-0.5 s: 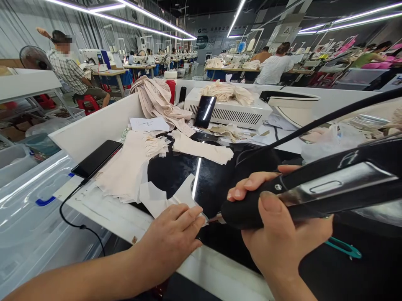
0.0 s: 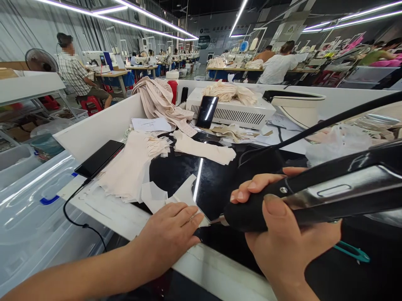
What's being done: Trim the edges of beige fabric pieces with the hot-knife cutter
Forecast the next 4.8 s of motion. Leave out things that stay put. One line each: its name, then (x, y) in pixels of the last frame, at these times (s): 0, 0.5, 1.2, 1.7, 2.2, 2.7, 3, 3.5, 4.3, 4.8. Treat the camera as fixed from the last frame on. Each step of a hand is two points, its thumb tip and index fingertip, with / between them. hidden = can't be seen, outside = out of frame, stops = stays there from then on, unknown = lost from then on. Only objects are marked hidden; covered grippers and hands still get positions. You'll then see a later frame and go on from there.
black hot-knife cutter: (314, 194) (298, 199) (288, 185) (281, 182) (276, 171) (283, 187) (293, 190) (301, 186) (296, 184) (284, 173)
beige fabric piece: (176, 199) (179, 198) (182, 199) (181, 198) (181, 198) (184, 210) (188, 229) (185, 228) (188, 223) (188, 219)
left hand: (200, 235)/(203, 216) (203, 234)/(204, 221) (209, 233)/(205, 222) (210, 232)/(207, 221) (207, 234)/(206, 221) (213, 251)/(209, 231) (190, 214)/(199, 216) (188, 219)/(194, 214) (189, 235)/(195, 219) (191, 236)/(196, 219)
right hand: (253, 181)/(282, 173) (254, 182)/(283, 172) (250, 170)/(279, 160) (242, 170)/(270, 161) (234, 161)/(263, 154) (237, 171)/(266, 162) (243, 174)/(271, 165) (245, 177)/(271, 170) (244, 173)/(268, 167) (233, 165)/(259, 164)

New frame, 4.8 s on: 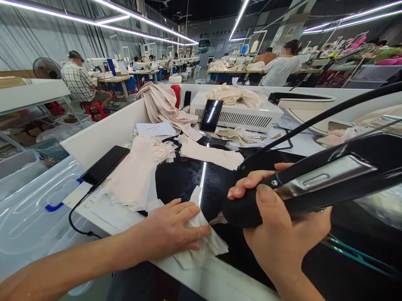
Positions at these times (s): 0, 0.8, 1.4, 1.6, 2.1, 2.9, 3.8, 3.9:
black hot-knife cutter: (305, 184) (305, 186) (300, 184) (303, 184) (299, 188) (278, 172) (274, 163) (278, 163)
beige fabric piece: (196, 227) (197, 231) (195, 235) (192, 229) (196, 235) (198, 239) (200, 230) (202, 232)
left hand: (199, 246)/(204, 228) (204, 249)/(207, 232) (198, 217)/(203, 214) (191, 210)/(199, 212) (194, 235)/(201, 220) (196, 239)/(201, 223) (202, 237)/(203, 219) (202, 231)/(203, 216)
right hand: (246, 174)/(274, 172) (244, 177)/(275, 169) (245, 179)/(269, 169) (245, 179)/(269, 171) (243, 179)/(270, 170) (230, 165)/(261, 163) (230, 157)/(253, 157) (235, 158)/(258, 157)

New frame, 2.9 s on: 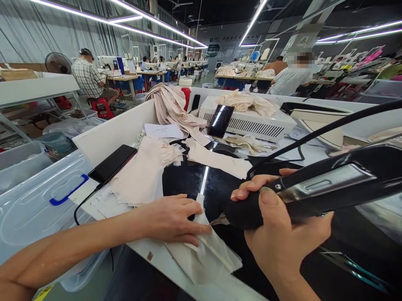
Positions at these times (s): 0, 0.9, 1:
black hot-knife cutter: (301, 188) (294, 178) (297, 178)
beige fabric piece: (201, 247) (203, 238) (206, 240)
left hand: (199, 247)/(205, 230) (205, 245)/(208, 227) (206, 239)/(208, 223)
right hand: (247, 176)/(280, 176) (246, 167)/(268, 169) (250, 168)/(274, 169)

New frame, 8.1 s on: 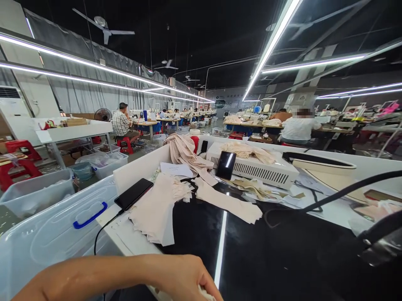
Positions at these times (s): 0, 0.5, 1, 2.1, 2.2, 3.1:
beige fabric piece: hidden outside outside outside outside (225, 203)

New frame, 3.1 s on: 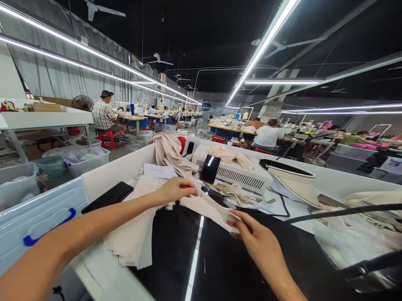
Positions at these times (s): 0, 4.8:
left hand: (200, 192)/(197, 196) outside
right hand: (233, 217)/(223, 214) (333, 261)/(348, 258)

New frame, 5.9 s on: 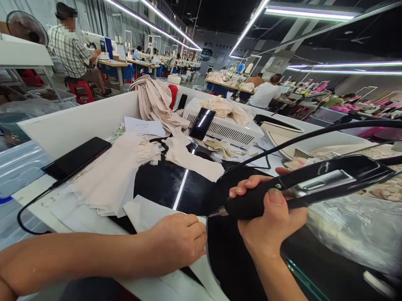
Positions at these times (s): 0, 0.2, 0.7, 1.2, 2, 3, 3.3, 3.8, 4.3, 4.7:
black hot-knife cutter: (298, 189) (306, 189) (305, 188) (307, 189) (305, 189) (337, 211) (327, 210) (349, 234) (357, 240) (354, 237)
beige fabric piece: (176, 234) (175, 234) (173, 232) (173, 233) (172, 233) (174, 247) (173, 246) (157, 209) (155, 205) (155, 205)
left hand: (204, 246)/(199, 242) (202, 245)/(197, 243) (198, 245)/(193, 244) (207, 244)/(199, 235) (203, 241)/(198, 235) (205, 253)/(202, 247) (203, 253)/(201, 249) (195, 221)/(195, 218) (198, 255)/(195, 243) (200, 257)/(196, 244)
right hand: (258, 178)/(273, 184) (264, 181)/(278, 174) (260, 184)/(271, 174) (258, 183)/(270, 175) (259, 184)/(270, 176) (274, 203)/(283, 189) (269, 199)/(280, 187) (297, 215)/(309, 200) (291, 224)/(299, 206) (286, 221)/(293, 204)

